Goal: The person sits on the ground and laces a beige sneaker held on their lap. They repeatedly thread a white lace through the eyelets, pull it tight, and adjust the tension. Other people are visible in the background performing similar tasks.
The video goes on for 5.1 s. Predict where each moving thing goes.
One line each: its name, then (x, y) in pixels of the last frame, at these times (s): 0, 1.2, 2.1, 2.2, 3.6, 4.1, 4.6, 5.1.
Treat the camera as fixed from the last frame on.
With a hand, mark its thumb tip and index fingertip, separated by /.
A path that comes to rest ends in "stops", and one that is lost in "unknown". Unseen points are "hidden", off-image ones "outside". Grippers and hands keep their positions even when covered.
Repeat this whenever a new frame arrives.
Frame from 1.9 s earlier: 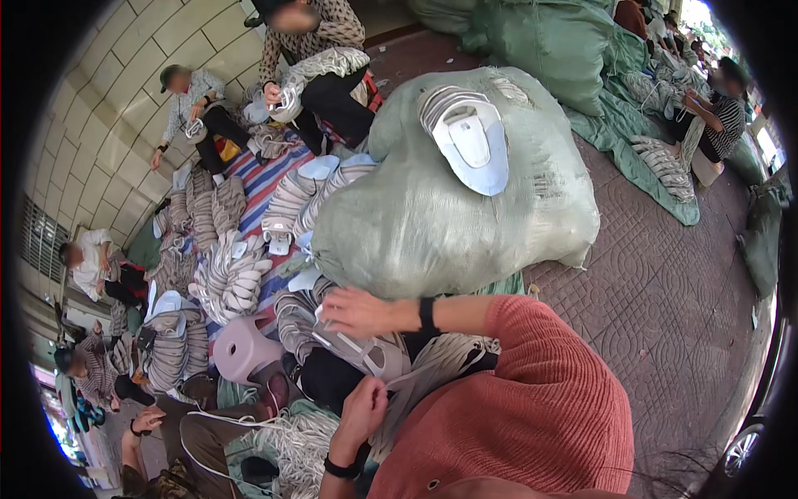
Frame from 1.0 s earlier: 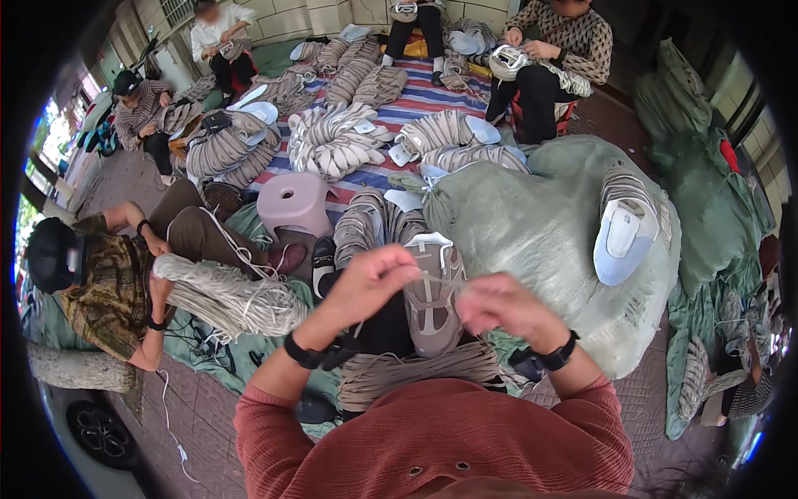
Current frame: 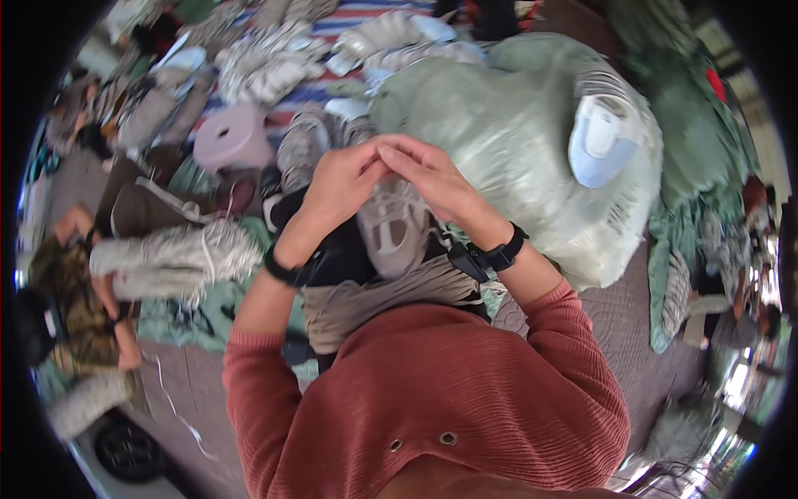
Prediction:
beige sneaker upper: (394, 225) (388, 205) stops
flat beige shoelace: (389, 190) (391, 212) (387, 213) (385, 212) (340, 205) (358, 197) (353, 173) (376, 150)
left hand: (383, 160)/(386, 155) (378, 207)/(364, 206) (370, 207)/(359, 202) (370, 208)/(360, 201) (125, 215)/(124, 208) (330, 122)/(341, 132) (268, 144)/(271, 152) (248, 172)/(255, 177)
right hand: (393, 151)/(381, 145) (412, 203)/(412, 203) (402, 199)/(397, 194) (402, 200)/(396, 194) (600, 183)/(597, 187) (357, 161)/(366, 152) (418, 127)/(413, 136) (609, 88)/(594, 74)

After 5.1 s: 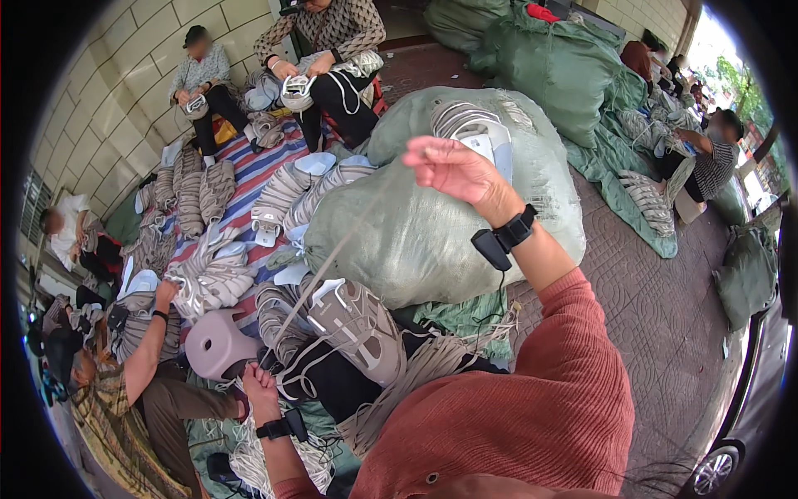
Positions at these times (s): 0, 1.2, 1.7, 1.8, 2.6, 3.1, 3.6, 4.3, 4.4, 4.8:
flat beige shoelace: (322, 306) (312, 317) (254, 302) (258, 303) (288, 305) (306, 287) (325, 289) (304, 312) stops
left hand: (245, 363)/(253, 365) (285, 291)/(294, 290) (283, 312)/(287, 307) (299, 323)/(309, 325) (252, 275)/(264, 259) (290, 273)/(306, 271) (300, 277)/(309, 282) (278, 276)/(282, 283) (278, 278)/(284, 285) (259, 264)/(272, 270)
right hand: (428, 149)/(412, 149) (284, 282)/(276, 281) (212, 104)/(207, 119) unknown

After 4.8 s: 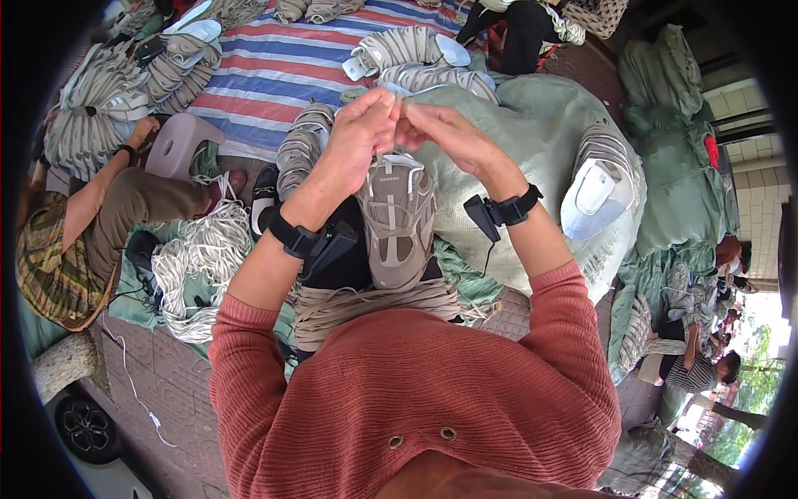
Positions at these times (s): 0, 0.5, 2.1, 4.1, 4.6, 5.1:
flat beige shoelace: (384, 181) (389, 134) (412, 174) (386, 146) (391, 144) (410, 124)
left hand: (390, 96)/(397, 112) (388, 56)/(389, 71) (438, 86)/(436, 110) (381, 229)/(379, 212) (390, 232)/(382, 214) (289, 137)/(287, 125)
right hand: (400, 125)/(386, 121) (473, 147)/(468, 153) (460, 98)/(427, 109) unknown

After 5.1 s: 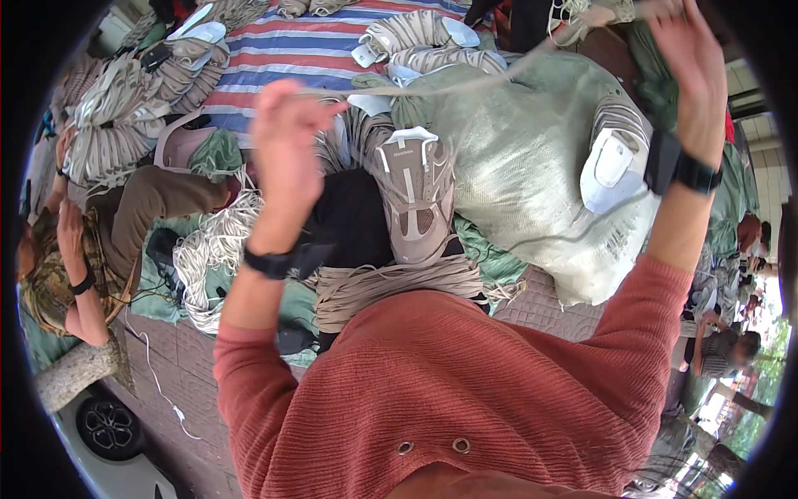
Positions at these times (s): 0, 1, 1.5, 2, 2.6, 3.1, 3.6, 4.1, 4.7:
flat beige shoelace: (418, 92) (408, 198) (382, 209) (409, 200) (397, 209) (395, 197) (397, 209) (391, 205) (396, 216)
left hand: (301, 112)/(298, 101) (404, 202)/(404, 205) (336, 223)/(346, 214) (381, 191)/(382, 193) (386, 217)/(384, 220) (385, 211)/(378, 194) (380, 214)/(384, 198) (373, 200)/(370, 190) (381, 213)/(376, 201)

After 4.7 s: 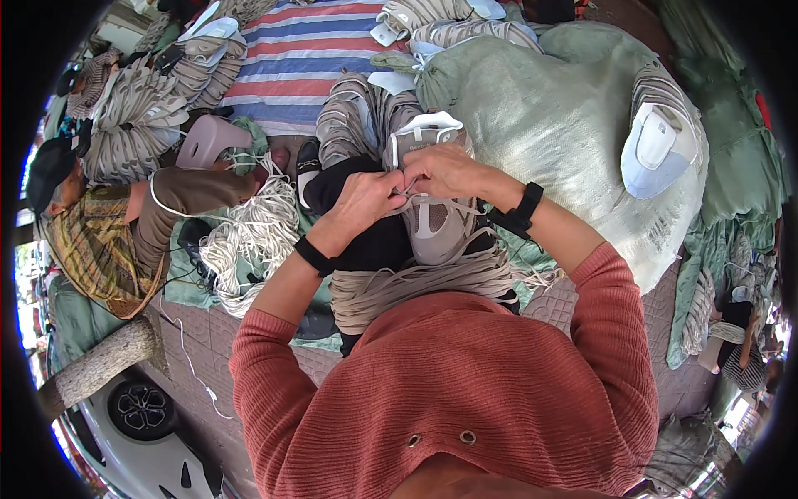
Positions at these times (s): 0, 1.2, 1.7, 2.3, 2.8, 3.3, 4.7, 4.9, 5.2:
flat beige shoelace: (418, 202) (415, 189) (428, 195) (450, 155) (436, 184) (427, 189) (377, 188) (389, 186) (431, 184)
left hand: (402, 199)/(396, 186) (403, 196)/(398, 197) (420, 199)/(412, 202) (394, 180)/(394, 176) (397, 194)/(398, 187) (398, 190)/(396, 179) (226, 220)/(227, 213) (278, 213)/(276, 206) (418, 170)/(420, 163)
right hand: (416, 190)/(409, 186) (432, 178)/(428, 171) (434, 175)/(436, 165) (584, 34)/(577, 34) (458, 140)/(447, 129) (439, 162)/(435, 155) (456, 184)/(462, 184) (457, 182)/(464, 183) (454, 185)/(456, 181)

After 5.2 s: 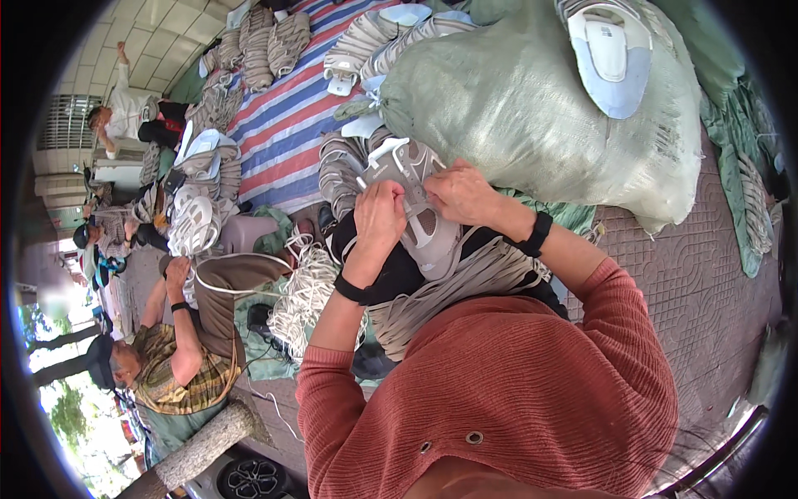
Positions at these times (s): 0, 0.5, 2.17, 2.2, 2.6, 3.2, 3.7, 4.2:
flat beige shoelace: (416, 207) (407, 214) (428, 210) (427, 209) (395, 209) (387, 221) (421, 218) (412, 215)
left hand: (400, 200)/(399, 193) (404, 213)/(404, 205) (419, 209)/(418, 203) (420, 210)/(420, 203) (196, 214)/(188, 199) (293, 231)/(282, 214) (412, 219)/(412, 213) (414, 223)/(412, 211)
right hand: (436, 199)/(437, 194) (419, 221)/(420, 216) (438, 212)/(427, 199) (439, 211)/(428, 198) (447, 203)/(436, 199) (447, 200)/(425, 200) (459, 208)/(438, 213) (422, 206)/(422, 198)

